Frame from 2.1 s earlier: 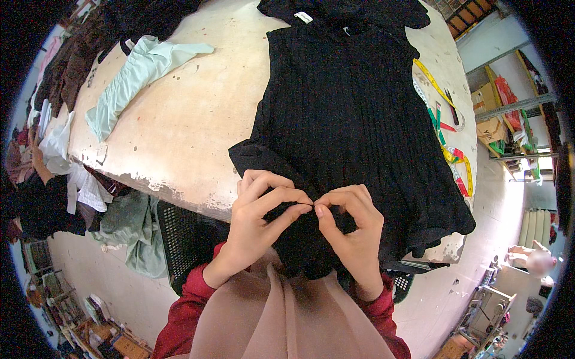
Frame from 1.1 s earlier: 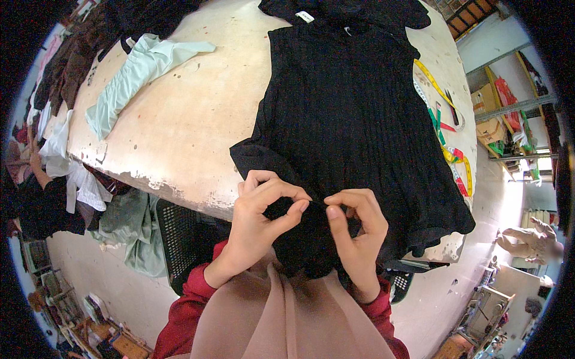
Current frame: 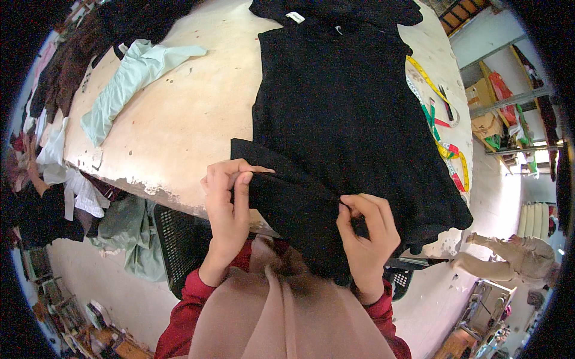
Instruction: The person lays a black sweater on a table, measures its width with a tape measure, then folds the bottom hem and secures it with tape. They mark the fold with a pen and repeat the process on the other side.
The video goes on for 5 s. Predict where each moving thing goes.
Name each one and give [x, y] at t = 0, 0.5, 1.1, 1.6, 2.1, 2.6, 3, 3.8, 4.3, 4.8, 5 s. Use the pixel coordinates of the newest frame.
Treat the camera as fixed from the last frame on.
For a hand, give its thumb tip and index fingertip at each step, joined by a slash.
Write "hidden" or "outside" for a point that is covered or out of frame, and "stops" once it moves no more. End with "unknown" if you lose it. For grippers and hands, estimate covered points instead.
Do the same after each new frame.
black sleeveless sweater: [340, 148] [337, 152] [357, 148] [363, 149] [341, 134] [341, 134] [341, 134] [341, 134] [341, 145] [345, 145] [347, 144]
roll of cream masking tape: hidden hidden hidden [473, 196] [309, 206] [314, 205] [369, 204] [183, 177] [211, 159] stops
small piece of masking tape: hidden hidden hidden hidden hidden hidden hidden [392, 219] [368, 172] [284, 182] [286, 181]
left hand: [243, 171]/[245, 167] [224, 159]/[228, 155] [263, 155]/[265, 152] [249, 161]/[250, 152] [352, 219]/[352, 181] [336, 244]/[339, 241] [368, 248]/[386, 228] [268, 220]/[266, 182] [277, 196]/[277, 184] [271, 198]/[270, 185] [278, 201]/[272, 187]
right hand: [342, 208]/[346, 198] [353, 213]/[359, 204] [447, 183]/[448, 177] [479, 203]/[486, 198] [330, 225]/[341, 211] [330, 225]/[334, 210] [397, 238]/[408, 237] [405, 201]/[410, 189] [370, 169]/[377, 161] [285, 190]/[288, 171] [287, 187]/[290, 168]

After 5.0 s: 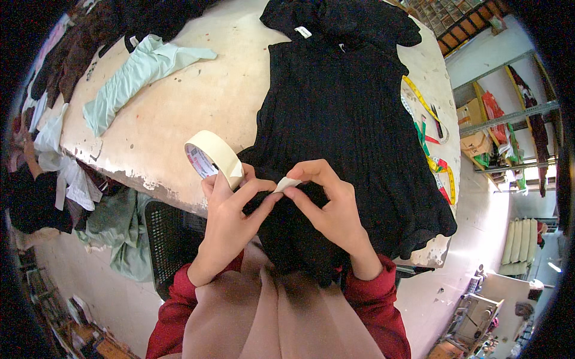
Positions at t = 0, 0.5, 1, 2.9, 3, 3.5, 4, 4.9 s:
black sleeveless sweater: [341, 154] [340, 153] [334, 157] [325, 164] [324, 160] [321, 144] [345, 141] [338, 147]
roll of cream masking tape: [214, 160] [204, 162] [178, 159] [155, 103] [149, 97] [185, 32] [291, 21] [222, 17]
small piece of masking tape: [287, 184] [284, 193] [323, 178] [212, 107] [204, 98] hidden hidden hidden
left hand: [278, 203]/[273, 188] [270, 203]/[265, 191] [228, 196]/[222, 184] [209, 99]/[207, 102] [200, 89]/[196, 93] [248, 38]/[248, 27] [334, 66]/[332, 70] [312, 46]/[316, 30]
right hand: [287, 189]/[292, 171] [281, 199]/[282, 186] [318, 180]/[320, 173] [334, 233]/[341, 225] [347, 216]/[349, 210] [362, 132]/[364, 126] [381, 182]/[389, 180] [419, 168]/[422, 160]

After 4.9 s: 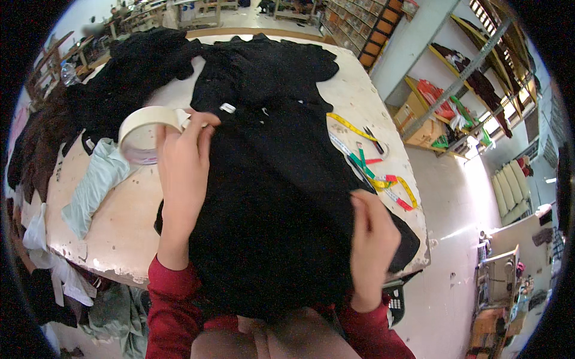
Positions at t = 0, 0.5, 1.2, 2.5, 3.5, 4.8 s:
black sleeveless sweater: [279, 211] [291, 209] [277, 219] [276, 228] [280, 216] [264, 216]
roll of cream masking tape: [151, 136] [203, 123] [233, 152] [236, 159] [286, 183] [289, 186]
left hand: [227, 138]/[226, 122] [251, 147]/[250, 149] [287, 192]/[289, 181] [298, 220]/[299, 212] [296, 201]/[307, 167] [314, 248]/[316, 223]
right hand: [352, 203]/[352, 195] [334, 222]/[339, 213] [305, 199]/[306, 197] [342, 233]/[345, 220] [328, 201]/[328, 183] [319, 240]/[362, 199]

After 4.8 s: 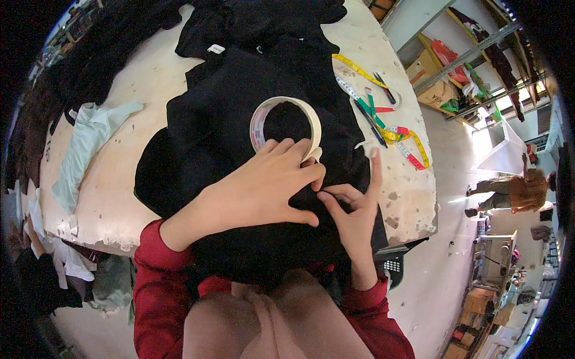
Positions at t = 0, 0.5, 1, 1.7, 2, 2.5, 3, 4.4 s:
black sleeveless sweater: [256, 166] [267, 169] [264, 170] [266, 166] [266, 167] [270, 174] [281, 167] [234, 155]
roll of cream masking tape: [286, 129] [295, 126] [296, 134] [299, 136] [298, 139] [269, 102] [231, 86] [208, 197]
small piece of masking tape: [368, 147] [409, 151] [354, 198] [347, 181] [341, 185] [320, 136] [259, 89] [204, 91]
left hand: [314, 206]/[318, 177] [319, 192]/[323, 181] [324, 189]/[329, 184] [331, 194]/[330, 184] [331, 191]/[330, 181] [314, 139]/[310, 133] [264, 92]/[264, 87] [255, 209]/[246, 200]
right hand: [320, 196]/[373, 151] [353, 195]/[404, 162] [358, 195]/[369, 184] [357, 178]/[367, 159] [350, 181]/[351, 175] [350, 196]/[357, 188] [375, 202]/[376, 206] [250, 129]/[267, 126]

